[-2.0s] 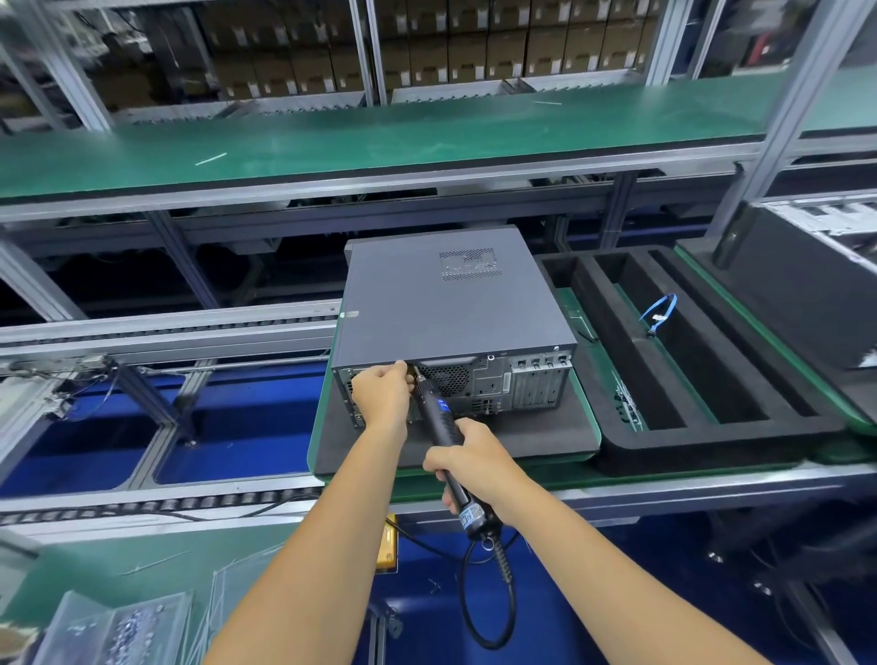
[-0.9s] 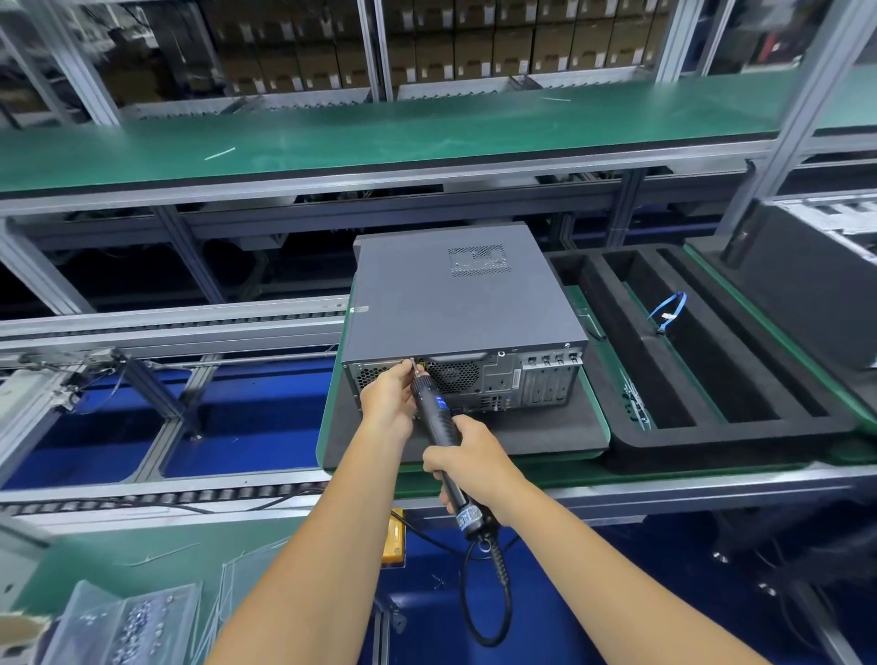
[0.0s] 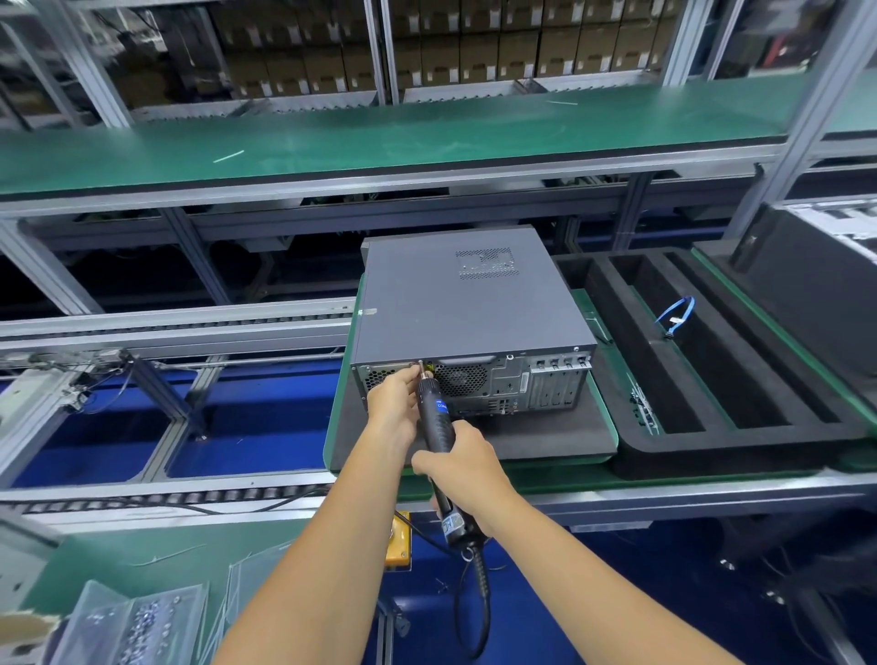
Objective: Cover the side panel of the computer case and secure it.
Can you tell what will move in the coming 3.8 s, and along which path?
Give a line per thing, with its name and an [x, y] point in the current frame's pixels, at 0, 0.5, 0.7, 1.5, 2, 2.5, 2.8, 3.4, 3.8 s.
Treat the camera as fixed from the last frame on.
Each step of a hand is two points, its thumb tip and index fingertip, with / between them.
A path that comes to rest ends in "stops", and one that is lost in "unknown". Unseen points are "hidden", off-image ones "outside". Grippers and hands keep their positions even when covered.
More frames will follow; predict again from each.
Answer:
black corded electric screwdriver: [444, 452] [444, 448] [447, 448] [456, 461] [464, 456] [467, 452] [470, 447] [491, 406] [558, 347]
left hand: [423, 369]/[425, 371] [422, 368]/[422, 371] [421, 367]/[421, 369] [421, 364]/[426, 370] [420, 364]/[431, 368] [426, 366]/[424, 369] [429, 367]/[425, 369] [442, 328]/[439, 336] [517, 288]/[514, 289]
right hand: [415, 462]/[431, 444] [419, 458]/[431, 442] [419, 457]/[431, 439] [430, 473]/[443, 453] [440, 469]/[450, 449] [447, 465]/[455, 441] [447, 462]/[457, 434] [468, 418]/[473, 401] [533, 353]/[541, 343]

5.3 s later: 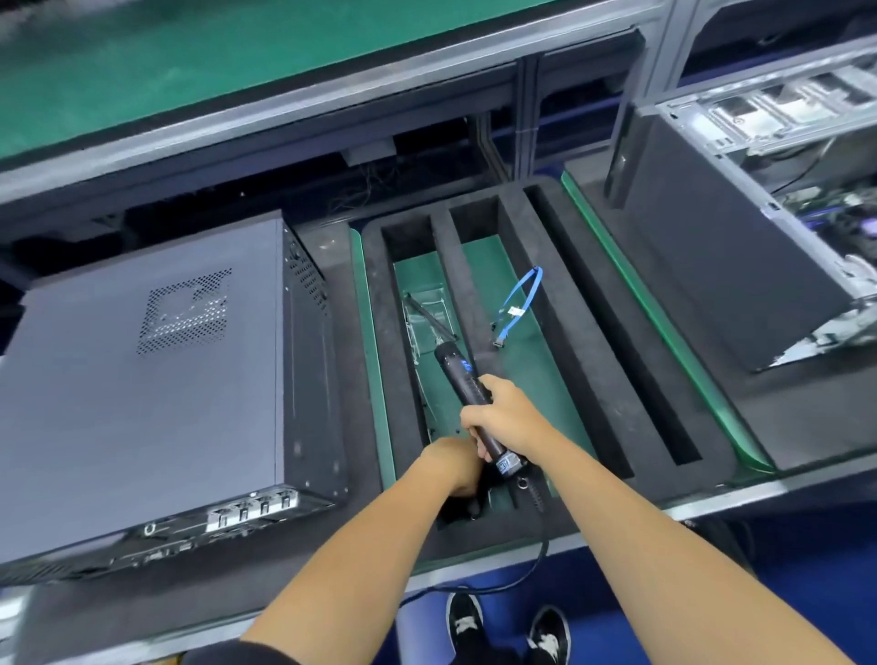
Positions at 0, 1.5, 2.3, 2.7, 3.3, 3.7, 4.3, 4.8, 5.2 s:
black corded electric screwdriver: [477, 404] [268, 414] outside outside outside outside outside outside outside
left hand: [461, 474]/[462, 474] [192, 297]/[203, 297] outside outside outside outside outside outside outside
right hand: [468, 422]/[474, 406] [237, 440]/[252, 408] outside outside outside outside outside outside outside

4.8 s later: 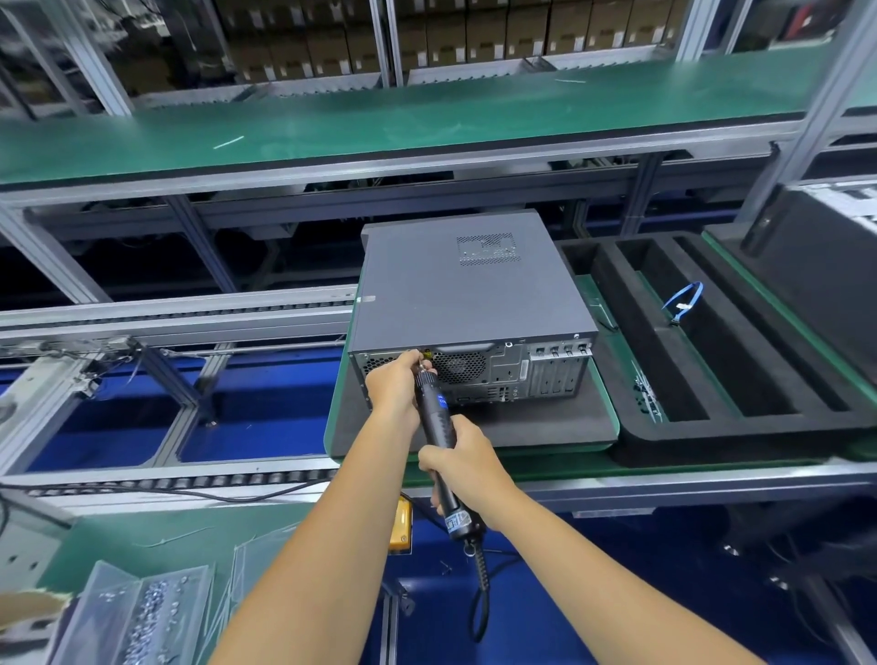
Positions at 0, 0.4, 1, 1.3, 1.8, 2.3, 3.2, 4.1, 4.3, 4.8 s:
black corded electric screwdriver: [441, 447] [445, 446] [439, 447] [440, 444] [441, 414] [486, 322] [640, 277] [583, 318] [576, 342] hidden
left hand: [422, 357]/[424, 358] [424, 357]/[426, 358] [421, 360]/[424, 359] [422, 358]/[424, 358] [419, 313]/[427, 320] [459, 221]/[477, 233] [614, 210]/[634, 219] [582, 266]/[568, 247] [577, 293]/[571, 285] [568, 310]/[568, 304]
right hand: [420, 460]/[431, 437] [424, 457]/[432, 434] [414, 455]/[426, 433] [411, 452]/[425, 431] [414, 423]/[428, 406] [457, 326]/[472, 315] [630, 275]/[632, 263] [575, 294]/[566, 285] [563, 308]/[562, 303] [563, 312]/[565, 318]

